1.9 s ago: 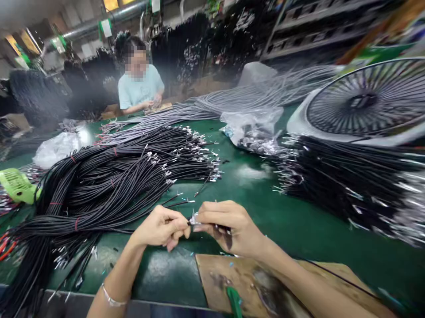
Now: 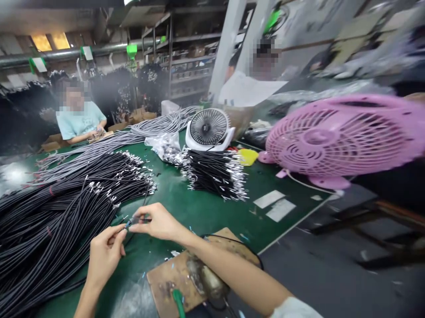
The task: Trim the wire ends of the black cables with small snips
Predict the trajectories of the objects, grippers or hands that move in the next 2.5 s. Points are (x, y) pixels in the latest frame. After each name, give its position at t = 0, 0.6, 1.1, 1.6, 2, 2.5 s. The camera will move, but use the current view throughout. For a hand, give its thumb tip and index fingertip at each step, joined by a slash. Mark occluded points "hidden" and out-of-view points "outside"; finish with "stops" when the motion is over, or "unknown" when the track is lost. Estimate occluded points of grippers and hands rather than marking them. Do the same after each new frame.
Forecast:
small black snips: (142, 220) (141, 226) (137, 245) (139, 229) (137, 229) (123, 229)
black cable with stripped wire ends: (120, 231) (118, 236) (123, 251) (125, 237) (121, 236) (114, 237)
left hand: (129, 231)/(133, 229) (130, 238)/(130, 247) (143, 251)/(134, 258) (136, 239)/(135, 246) (134, 235)/(136, 245) (132, 235)/(129, 243)
right hand: (135, 225)/(132, 224) (130, 233)/(133, 238) (141, 245)/(146, 250) (139, 233)/(138, 239) (136, 233)/(135, 235) (132, 230)/(128, 234)

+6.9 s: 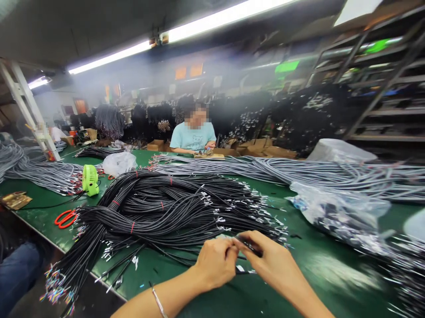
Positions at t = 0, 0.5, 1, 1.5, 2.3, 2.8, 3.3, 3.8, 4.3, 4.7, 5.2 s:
small black snips: (251, 246) (263, 253) (253, 263) (253, 264) (251, 267) (269, 252) (271, 256) (269, 255) (272, 254) (274, 255) (267, 254)
black cable with stripped wire ends: (231, 245) (227, 249) (228, 254) (226, 244) (217, 234) (219, 231) (220, 235) (219, 237) (219, 234) (222, 234) (226, 239)
left hand: (232, 246)/(243, 252) (239, 256)/(243, 254) (238, 258)/(252, 267) (241, 254)/(246, 248) (235, 231)/(237, 238) (229, 230)/(231, 230) (231, 230)/(234, 235) (230, 229)/(234, 239) (228, 231)/(233, 237) (236, 236)/(233, 254) (240, 241)/(237, 260)
right hand: (238, 239)/(236, 242) (242, 245)/(240, 248) (263, 263)/(239, 257) (258, 262)/(229, 247) (242, 254)/(226, 228) (246, 235)/(229, 230) (243, 237)/(228, 239) (243, 237)/(228, 239) (248, 234)/(232, 234) (251, 238)/(235, 237) (250, 240)/(251, 251)

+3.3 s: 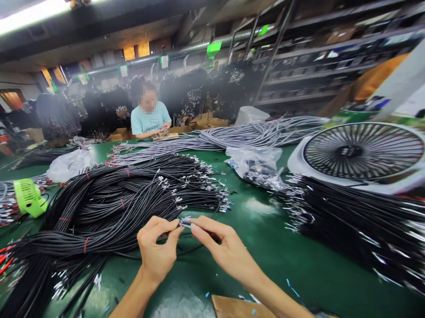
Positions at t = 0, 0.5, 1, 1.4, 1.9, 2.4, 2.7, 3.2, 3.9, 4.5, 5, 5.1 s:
small black snips: (212, 236) (211, 236) (212, 234) (214, 236) (209, 236) (202, 240) (216, 235) (209, 223) (218, 217) (222, 227) (218, 247) (207, 258)
black cable with stripped wire ends: (170, 231) (170, 232) (170, 228) (173, 227) (176, 232) (178, 232) (178, 234) (173, 231) (175, 229) (181, 232) (178, 229) (175, 229)
left hand: (178, 222)/(182, 225) (177, 221)/(183, 228) (177, 221)/(183, 226) (185, 224)/(185, 242) (187, 230)/(188, 250) (191, 229)/(186, 243) (195, 232)/(188, 244) (189, 230)/(184, 243) (188, 228)/(181, 239) (194, 233)/(187, 244) (191, 226)/(182, 243) (191, 225)/(182, 240)
right hand: (189, 225)/(179, 230) (188, 226)/(178, 231) (192, 222)/(182, 223) (194, 225)/(183, 227) (194, 227)/(197, 238) (187, 225)/(201, 237) (192, 220)/(205, 238) (193, 215)/(207, 231) (203, 213)/(206, 222) (201, 223)/(204, 235) (201, 230)/(193, 234) (199, 235)/(191, 239)

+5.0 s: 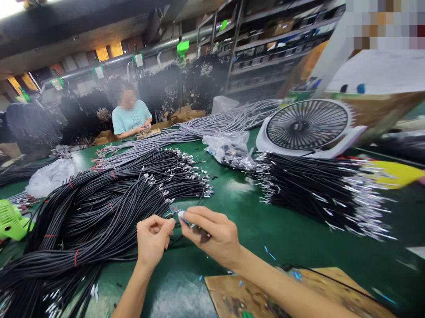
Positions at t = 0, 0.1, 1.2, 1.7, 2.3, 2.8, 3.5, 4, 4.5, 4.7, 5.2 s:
small black snips: (201, 234) (193, 246) (204, 219) (203, 223) (197, 224) (201, 230) (201, 224) (199, 216) (196, 210) (197, 209) (196, 222)
left hand: (176, 219)/(170, 237) (176, 218)/(170, 234) (177, 224)/(175, 230) (174, 220)/(173, 232) (174, 223)/(181, 227) (173, 223)/(180, 227) (170, 220)/(173, 224) (167, 221)/(173, 232) (167, 224)/(174, 237) (167, 223)/(174, 238) (167, 221)/(173, 231)
right hand: (185, 221)/(179, 226) (184, 227)/(177, 232) (186, 214)/(189, 228) (183, 215)/(191, 233) (184, 216)/(179, 224) (187, 220)/(179, 222) (185, 218)/(187, 232) (179, 219)/(185, 230) (179, 220)/(185, 226) (179, 220)/(186, 228) (178, 224)/(181, 232)

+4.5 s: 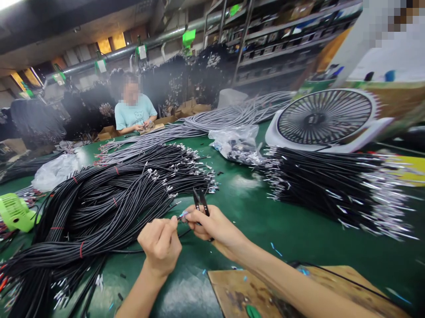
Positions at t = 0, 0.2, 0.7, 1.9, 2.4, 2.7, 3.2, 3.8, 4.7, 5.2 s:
small black snips: (201, 205) (202, 204) (201, 217) (204, 222) (204, 222) (204, 222) (205, 220) (205, 214) (207, 222) (208, 206)
black cable with stripped wire ends: (177, 221) (176, 220) (173, 222) (165, 221) (165, 222) (165, 222) (167, 217) (171, 225) (174, 221) (175, 225)
left hand: (170, 218)/(178, 232) (171, 217)/(178, 232) (171, 216)/(177, 226) (167, 215)/(172, 223) (168, 217)/(171, 223) (169, 217)/(172, 222) (168, 213)/(175, 232) (179, 219)/(183, 225) (186, 217)/(185, 239) (184, 224)/(184, 238)
right hand: (184, 215)/(190, 221) (184, 215)/(190, 223) (182, 219)/(186, 227) (182, 213)/(171, 217) (182, 212)/(172, 216) (182, 212)/(173, 215) (185, 211)/(176, 213) (184, 208)/(189, 218) (186, 216)/(197, 233) (185, 210)/(202, 230)

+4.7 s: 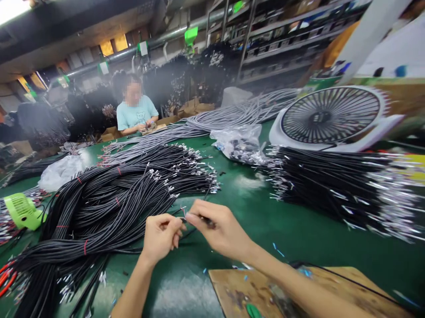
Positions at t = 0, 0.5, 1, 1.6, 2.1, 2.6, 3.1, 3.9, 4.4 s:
small black snips: (207, 222) (208, 206) (213, 218) (235, 202) (217, 219) (207, 220) (213, 228) (215, 210) (198, 208)
left hand: (186, 217)/(186, 239) (185, 224)/(185, 237) (182, 222)/(185, 239) (181, 221)/(182, 239) (182, 221)/(181, 242) (180, 218)/(178, 241) (181, 218)/(178, 240) (134, 197)/(150, 193) (125, 202)/(144, 198)
right hand: (186, 216)/(198, 233) (185, 210)/(202, 230) (199, 204)/(203, 219) (213, 191)/(211, 199) (192, 213)/(194, 225) (185, 216)/(189, 228) (195, 220)/(192, 230) (198, 203)/(196, 213) (191, 206)/(188, 212)

